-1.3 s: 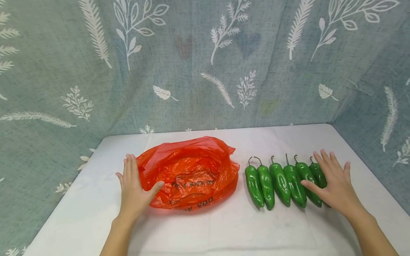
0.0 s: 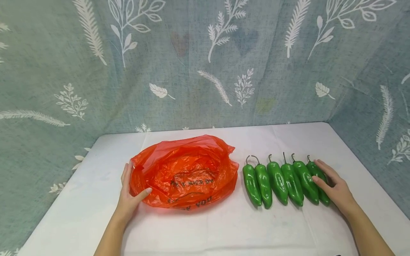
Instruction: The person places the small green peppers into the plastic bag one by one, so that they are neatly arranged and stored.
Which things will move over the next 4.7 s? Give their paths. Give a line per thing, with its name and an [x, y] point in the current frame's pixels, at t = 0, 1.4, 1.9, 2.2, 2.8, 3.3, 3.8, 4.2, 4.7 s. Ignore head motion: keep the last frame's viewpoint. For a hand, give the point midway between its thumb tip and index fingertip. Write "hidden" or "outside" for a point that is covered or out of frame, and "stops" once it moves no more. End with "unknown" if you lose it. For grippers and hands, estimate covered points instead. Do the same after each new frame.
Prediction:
green pepper: [318, 181] [319, 179] [320, 179] [322, 177] [325, 175] [323, 170] [308, 165] [298, 162] [289, 158]
left hand: [135, 174] [143, 175] [144, 177] [143, 177] stops
right hand: [307, 169] [308, 167] [309, 168] [310, 171] [312, 170] [310, 164] [296, 160] [286, 159] [277, 155]

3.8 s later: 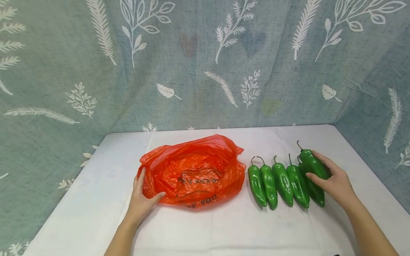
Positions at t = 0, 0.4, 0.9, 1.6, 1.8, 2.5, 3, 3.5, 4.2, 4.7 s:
green pepper: [315, 166] [305, 164] [297, 159] [283, 153] [278, 151] [255, 146] [234, 143] [214, 144] [202, 155] [202, 163]
right hand: [302, 162] [292, 161] [284, 157] [270, 152] [265, 150] [242, 145] [221, 142] [202, 144] [192, 157] [193, 163]

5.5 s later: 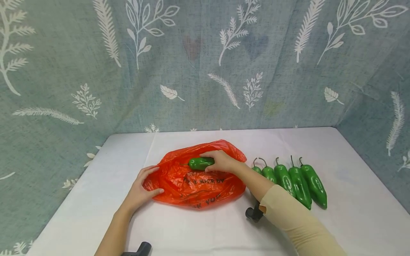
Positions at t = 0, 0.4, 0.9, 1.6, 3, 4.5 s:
right hand: [194, 162] [196, 160] [197, 156] [206, 156] [260, 157] [310, 166]

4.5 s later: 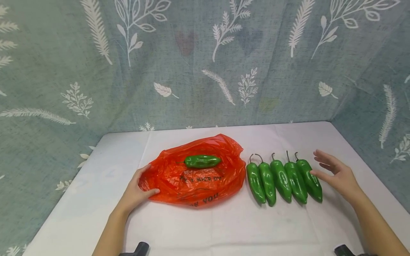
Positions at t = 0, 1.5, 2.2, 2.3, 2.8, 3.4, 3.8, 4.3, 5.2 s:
green pepper: [310, 179] [314, 171] [312, 163] [311, 161] [302, 156] [284, 153] [271, 149] [249, 152] [206, 164]
right hand: [305, 161] [302, 168] [302, 161] [301, 159] [291, 153] [272, 151] [260, 147] [237, 150] [195, 163]

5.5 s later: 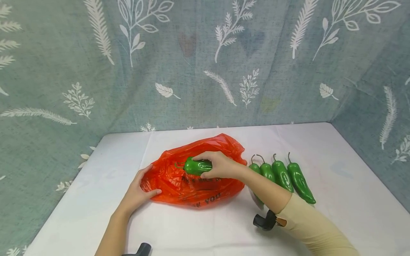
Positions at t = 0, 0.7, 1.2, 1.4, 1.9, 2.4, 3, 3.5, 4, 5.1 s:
right hand: [190, 167] [191, 166] [195, 160] [194, 160] [197, 161] [203, 161] [223, 158] [243, 159] [260, 162] [286, 166]

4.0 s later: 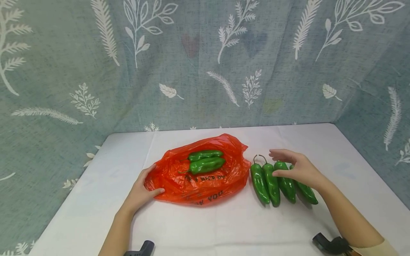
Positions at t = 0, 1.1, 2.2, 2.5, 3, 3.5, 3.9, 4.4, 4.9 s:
green pepper: [304, 188] [304, 188] [304, 175] [305, 173] [303, 168] [296, 166] [288, 164] [274, 163] [256, 160]
right hand: [262, 162] [289, 166] [289, 170] [291, 167] [290, 163] [283, 161] [275, 159] [261, 160] [242, 158]

